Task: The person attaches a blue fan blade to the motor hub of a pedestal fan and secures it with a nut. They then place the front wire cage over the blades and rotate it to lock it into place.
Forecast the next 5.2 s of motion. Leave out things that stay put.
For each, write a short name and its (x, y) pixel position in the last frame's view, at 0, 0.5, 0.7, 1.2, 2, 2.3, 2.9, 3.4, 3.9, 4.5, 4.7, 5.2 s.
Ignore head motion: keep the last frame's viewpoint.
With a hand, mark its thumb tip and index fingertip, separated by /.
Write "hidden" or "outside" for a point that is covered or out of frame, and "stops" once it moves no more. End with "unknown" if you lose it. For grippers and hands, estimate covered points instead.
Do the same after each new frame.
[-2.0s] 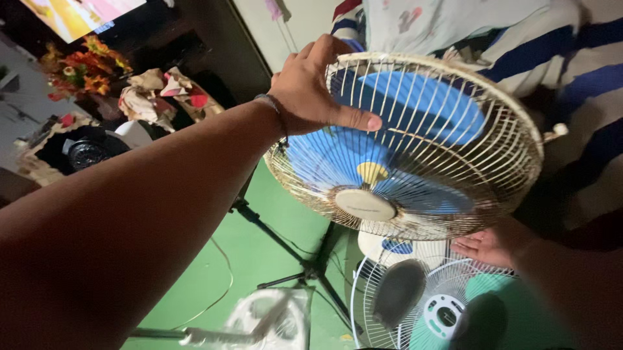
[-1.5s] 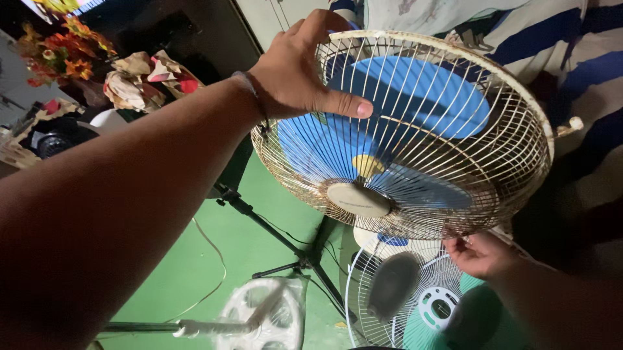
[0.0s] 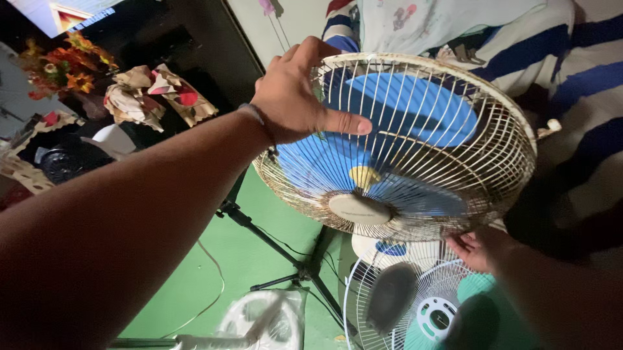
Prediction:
rusty cream wire front fan cage: (394, 150) (394, 153) (395, 150) (395, 150) (392, 152) (392, 150) (384, 151) (367, 160) (361, 164) (369, 160) stops
left hand: (363, 136)/(334, 57) (366, 145)/(337, 60) (366, 146)/(336, 57) (368, 151)/(334, 61) (372, 144)/(333, 57) (375, 142)/(333, 58) (375, 148)/(329, 65) (360, 153)/(326, 64) (347, 163)/(324, 66) stops
right hand: (471, 224)/(461, 230) (481, 221)/(477, 227) (483, 215)/(463, 230) (497, 202)/(458, 205) (443, 219)/(446, 217) (448, 207)/(448, 206) (488, 195)/(469, 202) (552, 99)/(509, 116) (541, 104)/(512, 120) (541, 53)/(474, 106) (529, 60)/(477, 99) (556, 110)/(509, 125)

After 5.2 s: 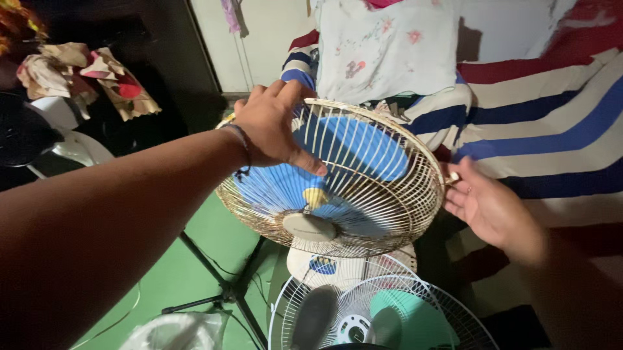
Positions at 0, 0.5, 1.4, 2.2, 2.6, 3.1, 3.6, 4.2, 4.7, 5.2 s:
rusty cream wire front fan cage: (329, 179) (329, 180) (330, 183) (329, 180) (332, 179) (332, 176) (309, 189) (292, 167) (284, 170) (295, 166)
left hand: (318, 180)/(310, 97) (321, 183)/(311, 99) (322, 184)/(313, 102) (322, 178)/(310, 97) (322, 176)/(313, 98) (325, 177)/(318, 97) (276, 121)/(278, 96) (201, 205)/(208, 203) (187, 155)/(236, 167) (212, 154)/(240, 169)
right hand: (465, 163)/(435, 169) (454, 175)/(442, 174) (451, 98)/(411, 124) (458, 118)/(415, 140) (433, 123)/(399, 152) (437, 124)/(407, 153) (279, 135)/(307, 97) (308, 63)/(313, 81) (305, 61)/(312, 84) (302, 61)/(307, 81)

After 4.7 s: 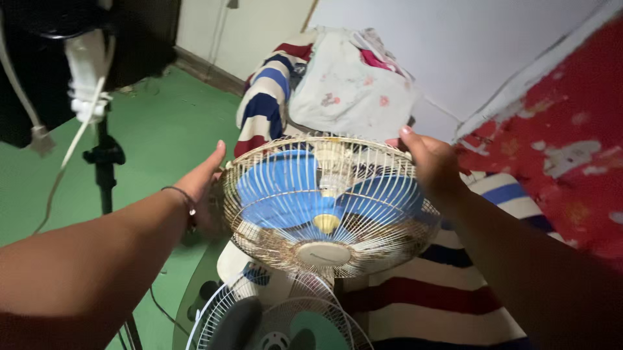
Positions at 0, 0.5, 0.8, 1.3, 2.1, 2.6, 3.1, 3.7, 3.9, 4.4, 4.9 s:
rusty cream wire front fan cage: (329, 206) (334, 203) (334, 207) (334, 212) (334, 205) (328, 203) (333, 203) (336, 206) (332, 207) (314, 196) (318, 191)
left hand: (221, 141)/(259, 174) (235, 147)/(248, 172) (230, 148)/(227, 168) (238, 143)/(233, 161) (223, 137)/(251, 182) (229, 150)/(242, 176) (226, 164)/(248, 184) (222, 156)/(232, 174) (226, 165)/(234, 182) (220, 187)/(235, 209) (223, 190)/(235, 213)
right hand: (407, 131)/(389, 146) (404, 130)/(389, 143) (397, 134)/(388, 146) (392, 134)/(384, 147) (398, 141)/(388, 147) (395, 136)/(386, 146) (407, 142)/(398, 141) (407, 136)/(395, 153) (403, 139)/(395, 158) (407, 143)/(397, 169) (406, 134)/(402, 154)

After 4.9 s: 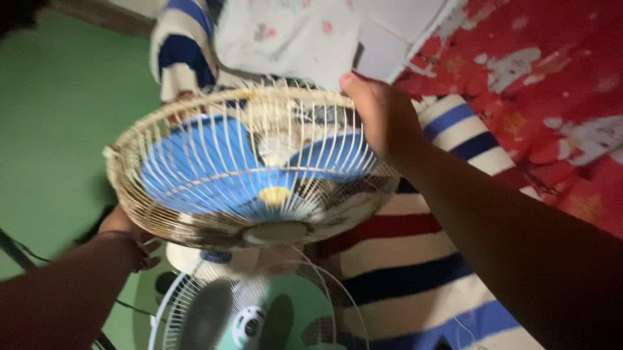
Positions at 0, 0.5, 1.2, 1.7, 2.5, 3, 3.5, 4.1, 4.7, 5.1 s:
rusty cream wire front fan cage: (253, 167) (302, 207) (288, 204) (299, 201) (301, 207) (321, 237) (289, 196) (293, 207) (301, 209) (317, 219)
left hand: (129, 191)/(159, 212) (276, 109)/(244, 95) (311, 83)/(270, 78) (312, 84)/(273, 73) (268, 292)/(218, 235) (313, 207)/(281, 124) (336, 212)/(340, 113) (340, 207)/(329, 110) (332, 218)/(336, 112) (321, 213)/(325, 109)
right hand: (344, 77)/(343, 103) (403, 80)/(362, 97) (367, 127)/(351, 131) (372, 128)/(354, 124) (374, 218)/(398, 178) (409, 199)/(390, 194) (372, 180)/(363, 185) (356, 215)/(370, 191) (346, 219)/(379, 188) (398, 181)/(369, 188)

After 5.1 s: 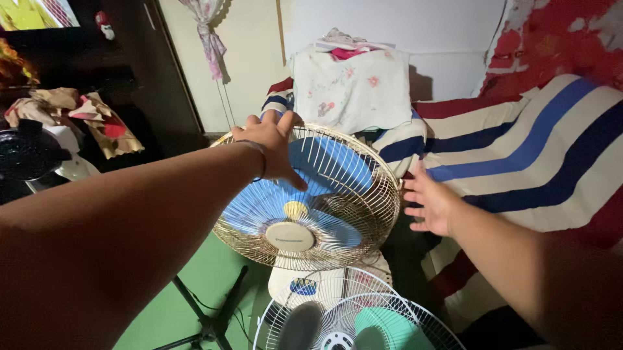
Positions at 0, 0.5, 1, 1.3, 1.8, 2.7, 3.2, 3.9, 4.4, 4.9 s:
rusty cream wire front fan cage: (306, 198) (311, 202) (311, 204) (312, 205) (293, 198) (294, 199) (296, 199) (303, 200) (329, 195) (330, 198)
left hand: (303, 192)/(295, 122) (295, 198)/(305, 124) (299, 201)/(308, 126) (303, 200)/(307, 123) (249, 138)/(234, 131) (260, 118)/(257, 130) (305, 124)/(293, 114) (307, 155)/(296, 118) (318, 152)/(310, 112) (319, 154)/(314, 118)
right hand: (414, 167)/(404, 185) (401, 179)/(397, 206) (399, 176)/(388, 200) (395, 182)/(396, 205) (392, 176)/(397, 180) (389, 171)/(400, 176) (433, 189)/(411, 206) (422, 229)/(401, 240) (373, 243)/(353, 257) (377, 244)/(355, 260)

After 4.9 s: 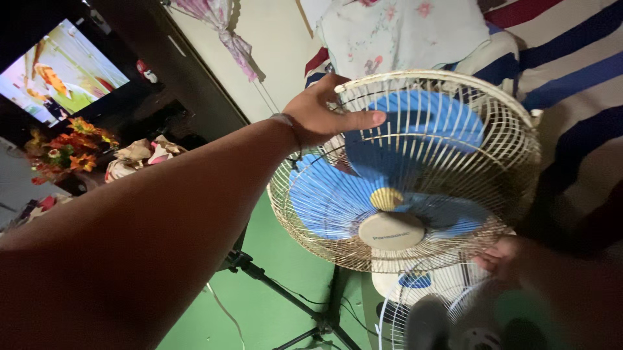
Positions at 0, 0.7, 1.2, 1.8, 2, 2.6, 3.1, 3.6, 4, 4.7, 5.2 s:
rusty cream wire front fan cage: (403, 173) (396, 178) (395, 176) (373, 185) (371, 186) (370, 187) (369, 190) (367, 191) (373, 188) (379, 188) (386, 187)
left hand: (380, 123)/(357, 81) (378, 129)/(346, 88) (379, 132)/(345, 91) (367, 142)/(322, 90) (359, 161)/(324, 91) (352, 172)/(321, 100) (340, 186)/(316, 99) (339, 191)/(317, 105) (343, 189)/(320, 101) (344, 190)/(323, 103) (348, 193)/(326, 100)
right hand: (476, 211)/(450, 236) (514, 203)/(474, 232) (510, 199)/(485, 225) (534, 131)/(518, 141) (530, 131)/(515, 144) (530, 123)/(514, 137) (531, 80)/(466, 136) (531, 75)/(482, 138) (498, 70)/(458, 132) (482, 84)/(458, 141) (485, 81)/(469, 132)

